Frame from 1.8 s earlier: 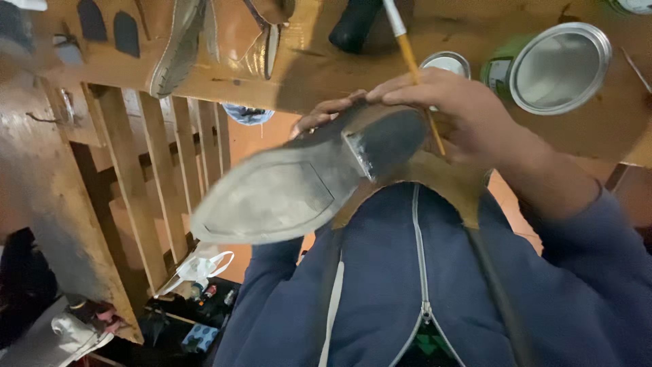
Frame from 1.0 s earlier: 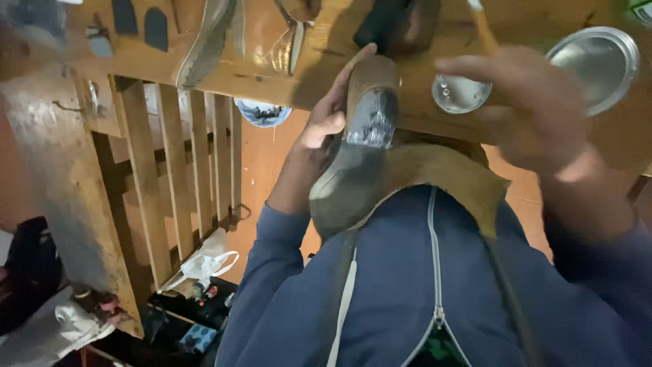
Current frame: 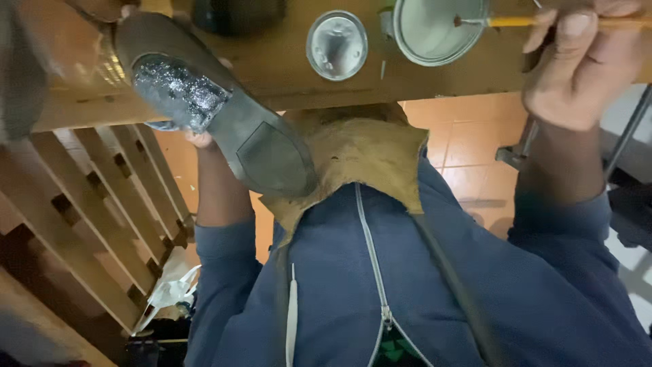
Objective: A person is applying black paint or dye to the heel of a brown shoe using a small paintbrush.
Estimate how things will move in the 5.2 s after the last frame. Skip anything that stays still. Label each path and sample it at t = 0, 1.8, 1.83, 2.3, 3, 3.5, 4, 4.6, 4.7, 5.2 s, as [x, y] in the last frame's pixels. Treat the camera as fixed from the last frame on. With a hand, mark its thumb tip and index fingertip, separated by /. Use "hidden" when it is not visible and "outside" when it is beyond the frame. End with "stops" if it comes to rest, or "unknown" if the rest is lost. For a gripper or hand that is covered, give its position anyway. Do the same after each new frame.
brown shoe with dark sole: [212, 107] [255, 112] [254, 113] [240, 119] [239, 124] [237, 121] [240, 119] stops
small yellow-handled paintbrush: [550, 21] [405, 164] [392, 166] [284, 190] [265, 198] [260, 215] [273, 215] [262, 208] [268, 213] [275, 207]
left hand: [196, 142]/[213, 69] [226, 136]/[158, 43] [226, 139]/[157, 45] [215, 148]/[141, 50] [213, 155]/[138, 53] [214, 154]/[138, 55] [215, 155]/[142, 56] [215, 151]/[140, 55] [216, 152]/[142, 54] [217, 151]/[147, 54]
right hand: [577, 19]/[539, 31] [394, 199]/[408, 192] [394, 199]/[408, 192] [285, 203]/[283, 197] [273, 231]/[266, 206] [268, 246]/[257, 214] [277, 250]/[267, 212] [268, 247]/[258, 207] [271, 247]/[261, 210] [274, 234]/[269, 207]

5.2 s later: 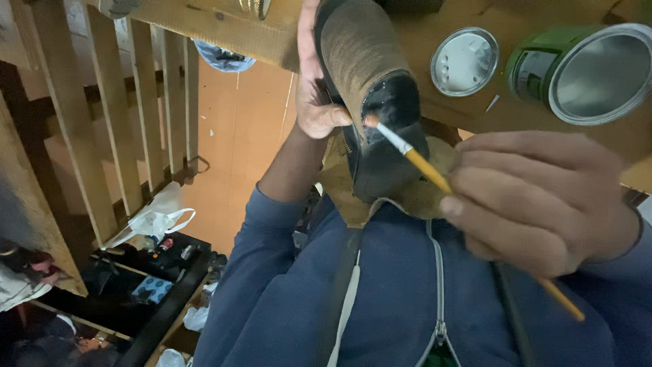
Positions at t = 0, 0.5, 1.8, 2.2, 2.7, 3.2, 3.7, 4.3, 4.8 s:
brown shoe with dark sole: [379, 99] [377, 97] [376, 97] [380, 96] [366, 98] [341, 92] [342, 92] [342, 94] [376, 97]
small yellow-handled paintbrush: [469, 209] [486, 185] [449, 200] [463, 208] outside outside outside [645, 169] [582, 218]
left hand: [345, 121]/[315, 1] [345, 119]/outside [345, 116]/[314, 0] [349, 113]/outside [338, 86]/[337, 31] [298, 94]/[353, 60] [311, 109]/[347, 70] [306, 103]/[333, 62] [347, 111]/outside
right hand: [461, 234]/[454, 205] [473, 206]/[468, 181] [434, 223]/[437, 194] [456, 230]/[446, 195] [638, 199]/outside outside outside outside [544, 269]/[542, 250]

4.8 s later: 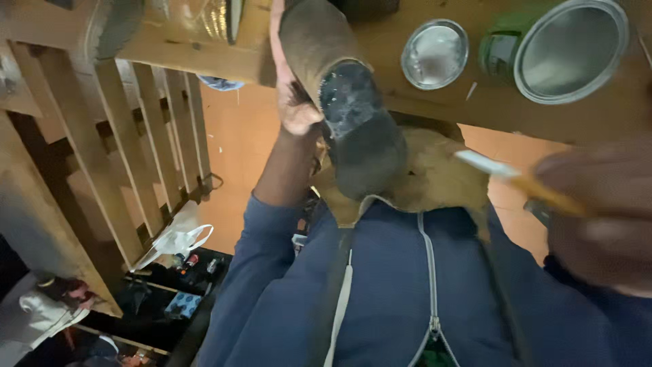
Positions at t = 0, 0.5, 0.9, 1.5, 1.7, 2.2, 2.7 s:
small yellow-handled paintbrush: [558, 200] [409, 181] [409, 180] [423, 192] [422, 176] [395, 189] [400, 194]
right hand: [525, 255]/[523, 236] [414, 212]/[402, 176] [400, 211]/[400, 175] [409, 209]/[406, 181] [410, 199]/[406, 171] [381, 208]/[383, 183] [386, 212]/[385, 188]

